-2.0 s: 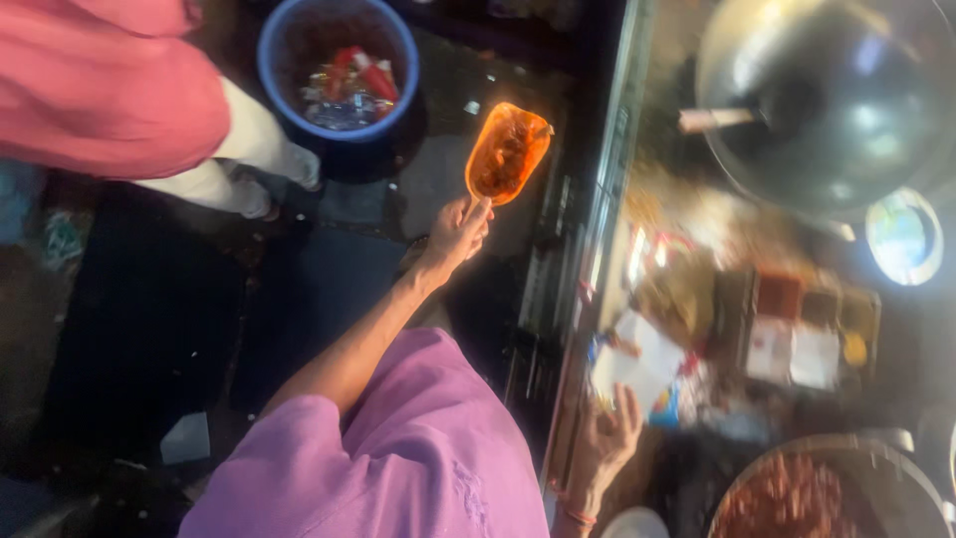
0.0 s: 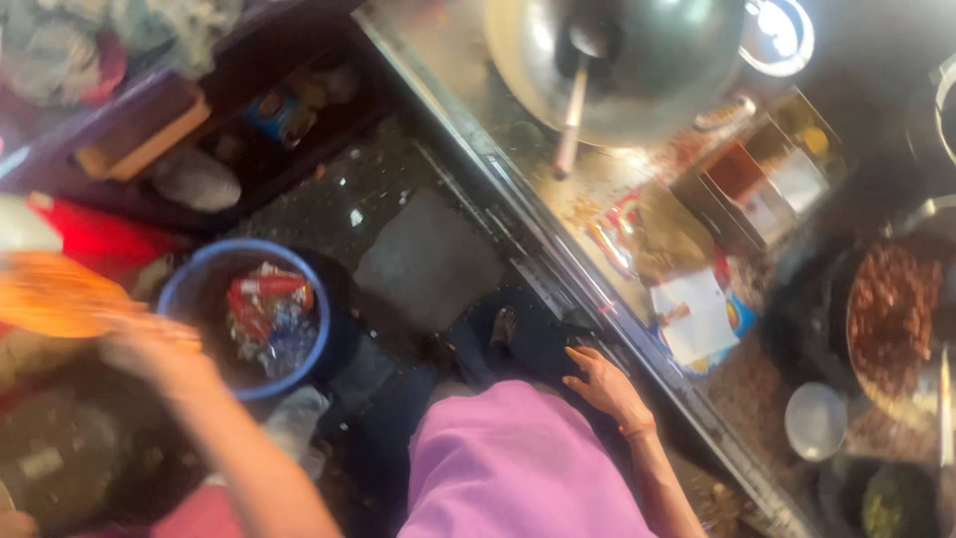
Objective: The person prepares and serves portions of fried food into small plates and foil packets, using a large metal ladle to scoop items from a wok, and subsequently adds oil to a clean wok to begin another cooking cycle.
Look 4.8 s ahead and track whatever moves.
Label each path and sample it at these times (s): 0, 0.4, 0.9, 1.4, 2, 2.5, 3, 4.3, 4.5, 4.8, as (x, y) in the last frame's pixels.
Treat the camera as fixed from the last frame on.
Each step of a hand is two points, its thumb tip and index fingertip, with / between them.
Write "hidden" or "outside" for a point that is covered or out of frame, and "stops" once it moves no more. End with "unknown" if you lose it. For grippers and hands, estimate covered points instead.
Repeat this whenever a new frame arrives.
orange plastic scoop: (63, 296) (394, 168) outside outside outside outside outside stops
metal wok spatula with wooden handle: (577, 97) (577, 97) (588, 116) (657, 175) (657, 107) (661, 10) outside outside stops
left hand: (85, 291)/(102, 311) (427, 192)/(426, 209) outside outside outside outside outside outside outside outside
right hand: (567, 379)/(571, 347) (555, 277)/(571, 238) (592, 121)/(571, 131) (706, 115)/(729, 110) (725, 36)/(738, 38) (702, 6)/outside outside outside outside outside

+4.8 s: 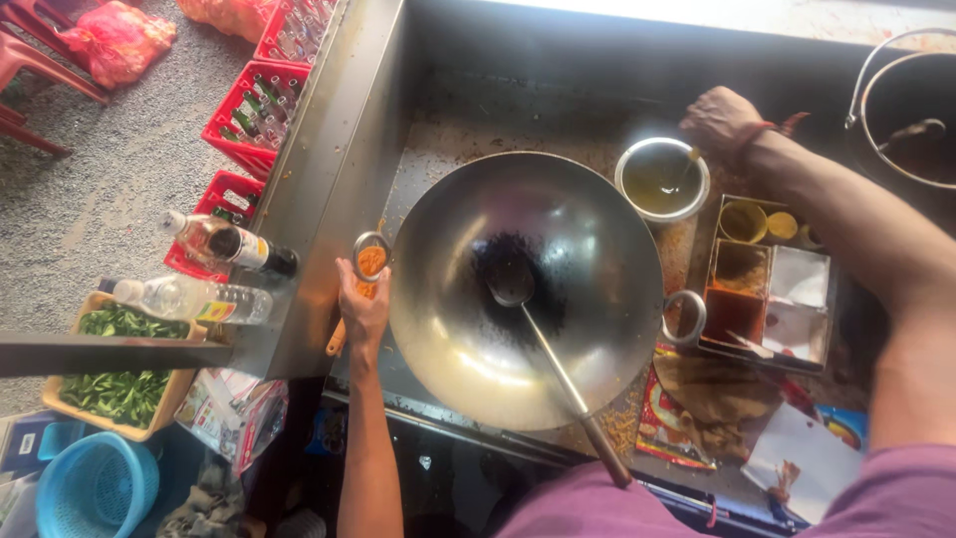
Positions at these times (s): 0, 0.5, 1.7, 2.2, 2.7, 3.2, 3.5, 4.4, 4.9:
small oil ladle with yellow handle: (687, 169) (690, 201) (667, 213) (619, 253) (502, 245) (562, 234) (651, 193) (665, 178) (638, 242)
left hand: (387, 269)/(337, 257) (369, 274)/(332, 256) (370, 284)/(348, 269) (381, 292)/(361, 278) (371, 301)/(350, 289) (375, 302)/(356, 290) (369, 297)/(352, 285) (354, 298)/(340, 284) (366, 311)/(354, 301)
right hand: (702, 145)/(716, 140) (716, 217)/(733, 226) (722, 256)/(711, 255) (669, 288)/(672, 282) (576, 268)/(584, 258) (645, 272)/(646, 263) (707, 234)/(697, 236) (704, 212)/(698, 214) (704, 287)/(702, 281)

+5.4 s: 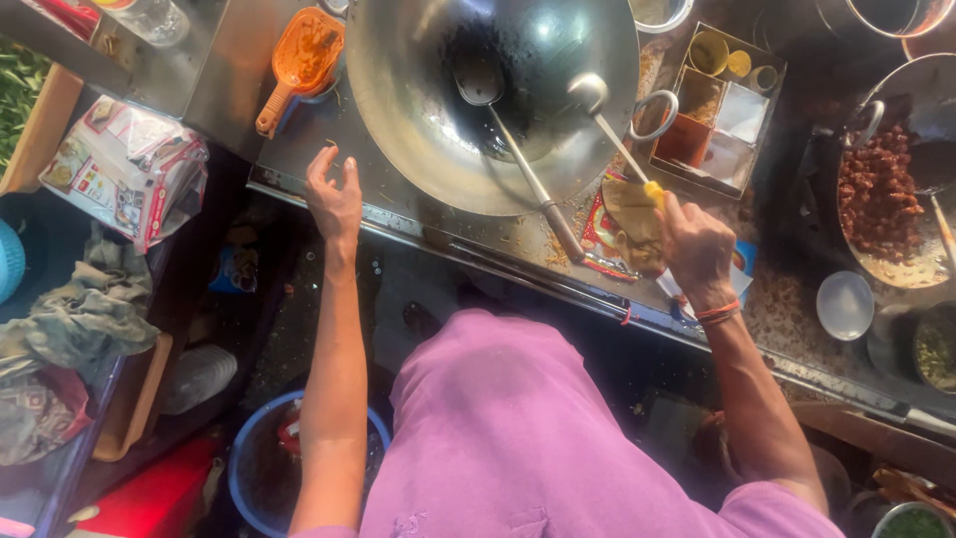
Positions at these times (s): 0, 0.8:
small oil ladle with yellow handle: (620, 146) (688, 40)
left hand: (351, 161)/(335, 148) (339, 185)/(322, 175)
right hand: (659, 212)/(669, 193) (714, 90)/(715, 88)

